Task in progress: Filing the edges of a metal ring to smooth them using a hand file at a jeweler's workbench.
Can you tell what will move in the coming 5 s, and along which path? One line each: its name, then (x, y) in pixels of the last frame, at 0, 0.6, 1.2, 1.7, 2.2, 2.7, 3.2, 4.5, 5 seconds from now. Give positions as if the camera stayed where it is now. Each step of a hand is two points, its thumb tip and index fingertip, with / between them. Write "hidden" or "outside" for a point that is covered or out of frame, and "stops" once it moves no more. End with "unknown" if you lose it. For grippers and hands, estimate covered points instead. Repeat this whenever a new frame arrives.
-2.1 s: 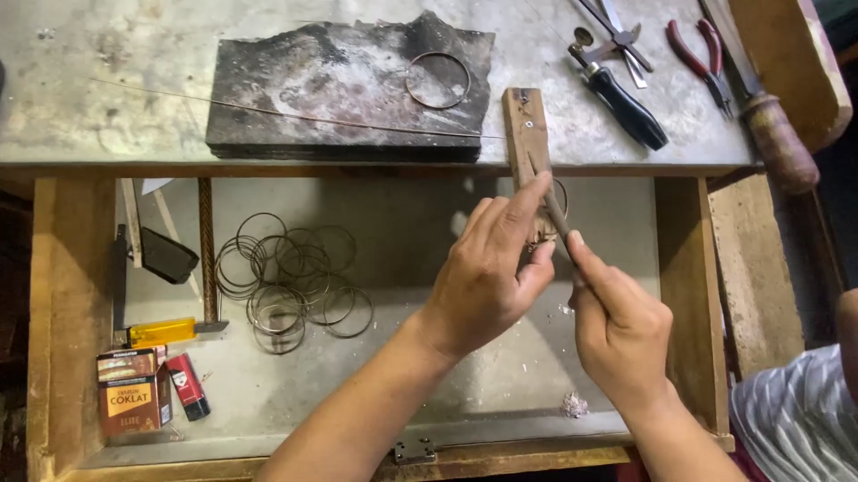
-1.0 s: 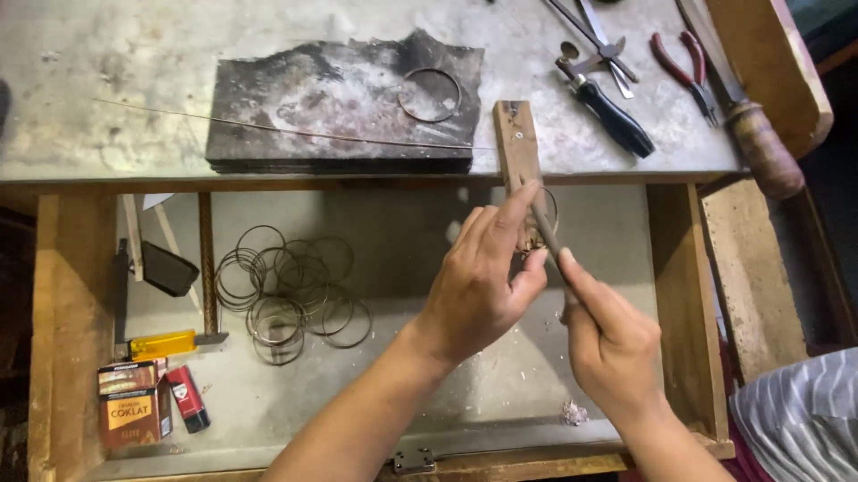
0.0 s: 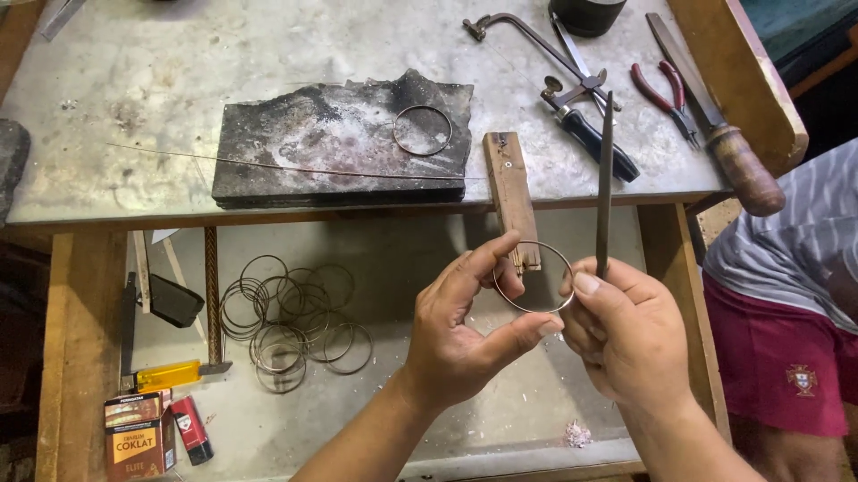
thin metal ring: (534, 276) (543, 310) (562, 319) (532, 270) (538, 268) (536, 263) (530, 258) (581, 306) (590, 307)
slim tapered hand file: (603, 228) (594, 237) (568, 251) (586, 253) (570, 287) (562, 265) (562, 255) (670, 302) (669, 307)
left hand: (554, 324)/(516, 235) (562, 345)/(536, 269) (556, 319)/(589, 314) (544, 292)/(546, 249) (551, 292)/(551, 246) (552, 284)/(547, 241) (546, 284)/(539, 234) (553, 325)/(571, 303) (556, 330)/(586, 318)
right hand: (582, 278)/(567, 294) (574, 293)/(553, 301) (550, 302)/(561, 317) (601, 289)/(584, 268) (587, 300)/(584, 289) (574, 271)/(575, 263) (580, 260)/(578, 251) (591, 299)/(575, 298) (595, 298)/(573, 301)

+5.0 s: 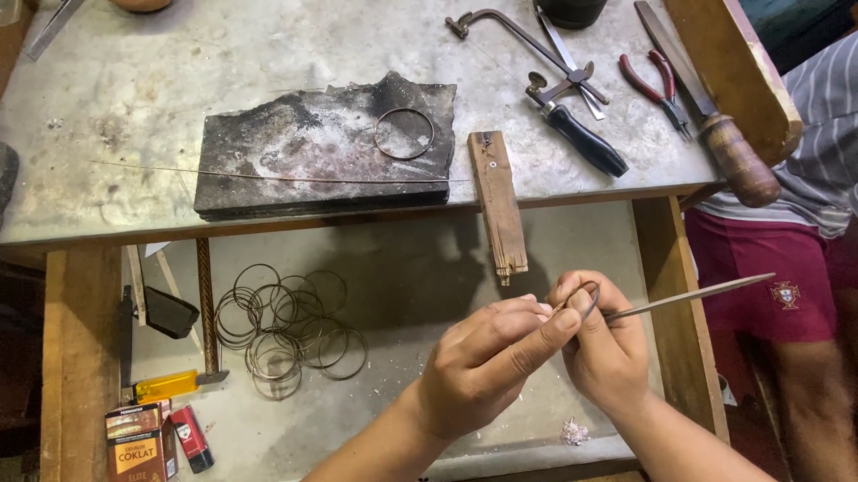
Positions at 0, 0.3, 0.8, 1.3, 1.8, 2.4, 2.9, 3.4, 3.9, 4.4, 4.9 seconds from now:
thin metal ring: (574, 308) (557, 300) (536, 284) (547, 307) (545, 316) (547, 320) (550, 319) (546, 318) (547, 354) (548, 341) (557, 311)
slim tapered hand file: (657, 304) (647, 311) (659, 285) (678, 296) (702, 294) (704, 330) (679, 337) (666, 352) (672, 315) (658, 327) (647, 308)
left hand: (537, 333)/(565, 321) (544, 332)/(531, 298) (541, 324)/(510, 254) (567, 353)/(538, 265) (560, 353)/(553, 297) (555, 351)/(535, 297) (539, 325)/(540, 313) (532, 320)/(534, 305) (535, 322)/(536, 314) (541, 327)/(545, 327) (566, 369)/(530, 297)
right hand: (582, 297)/(560, 301) (572, 302)/(551, 305) (576, 296)/(561, 307) (585, 316)/(569, 327) (599, 308)/(598, 293) (591, 319)/(579, 309) (569, 323)/(562, 317) (564, 318)/(558, 315) (574, 315)/(555, 306) (561, 316)/(550, 305) (564, 298)/(550, 303)

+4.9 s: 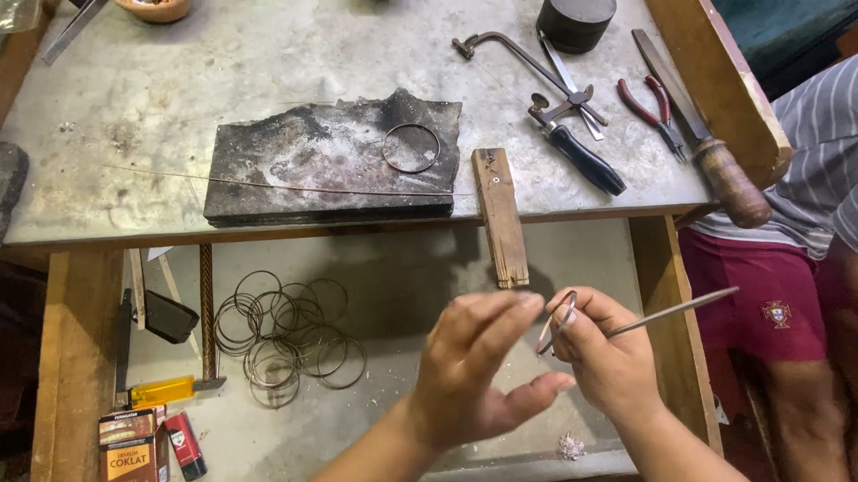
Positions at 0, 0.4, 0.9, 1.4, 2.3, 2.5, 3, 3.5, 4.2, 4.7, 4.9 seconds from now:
thin metal ring: (556, 323) (548, 341) (550, 340) (525, 282) (512, 273) (509, 273) (505, 271) (508, 269) (503, 266) stops
slim tapered hand file: (643, 321) (610, 315) (613, 303) (618, 266) (563, 323) (555, 317) (556, 318) (567, 324) (547, 304) (564, 337) (563, 337)
left hand: (567, 379)/(533, 307) (549, 362)/(568, 324) (550, 355)/(566, 334) (536, 320)/(533, 264) (525, 314)/(531, 236) (521, 311)/(529, 235) (523, 301)/(525, 230) (523, 298)/(524, 231) (521, 293)/(520, 225) stops
right hand: (563, 310)/(549, 315) (550, 322)/(546, 340) (545, 322)/(544, 339) (606, 282)/(584, 282) (570, 346)/(567, 323) (565, 345)/(562, 317) (569, 351)/(565, 317) (581, 355)/(575, 324) (564, 340)/(556, 310) (576, 367)/(570, 332) (576, 367)/(570, 336)

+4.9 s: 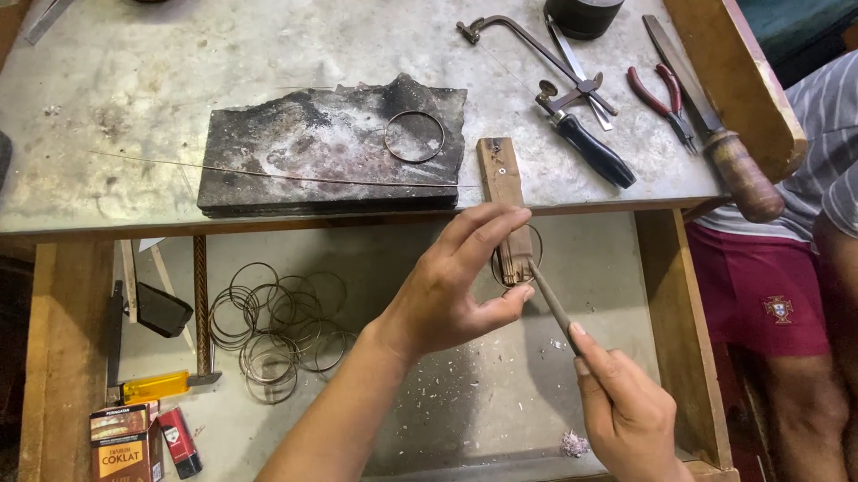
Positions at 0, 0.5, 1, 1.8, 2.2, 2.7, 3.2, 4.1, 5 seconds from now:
slim tapered hand file: (571, 333) (566, 335) (573, 333) (556, 305) (558, 312) (553, 299) (548, 277) (542, 277) (542, 274)
right hand: (583, 364)/(578, 333) (578, 369)/(575, 335) (585, 369)/(582, 333) (573, 347)/(563, 312) (574, 347)/(567, 313) (573, 336)/(560, 302) (566, 313)/(555, 279) (562, 320)/(550, 284) (561, 311)/(550, 279)

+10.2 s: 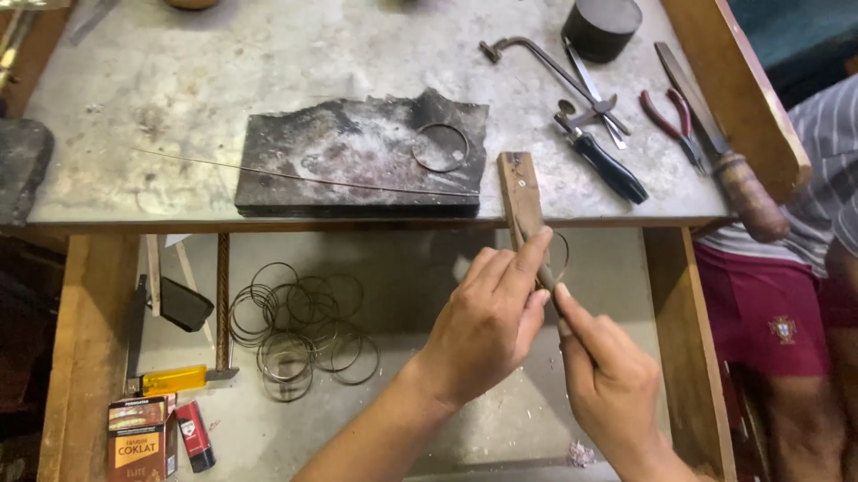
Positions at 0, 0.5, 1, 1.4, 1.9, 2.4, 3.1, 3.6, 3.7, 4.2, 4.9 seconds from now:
slim tapered hand file: (554, 288) (553, 283) (556, 282) (556, 281) (628, 319) (618, 249) (615, 269) (587, 351) (589, 328) (572, 332) (555, 284)
left hand: (542, 290)/(545, 229) (544, 288)/(546, 228) (545, 290)/(545, 228) (546, 292)/(543, 228) (542, 296)/(506, 221) (550, 318)/(531, 238) (547, 305)/(533, 240) (542, 289)/(560, 256) (544, 290)/(560, 259) (544, 291)/(545, 245) (545, 292)/(535, 238)
right hand: (566, 326)/(560, 291) (568, 321)/(561, 287) (570, 319)/(564, 284) (574, 316)/(564, 283) (610, 343)/(607, 308) (590, 294)/(575, 301) (607, 299)/(575, 324) (595, 380)/(600, 349) (599, 362)/(597, 328) (585, 362)/(579, 336) (576, 322)/(566, 291)

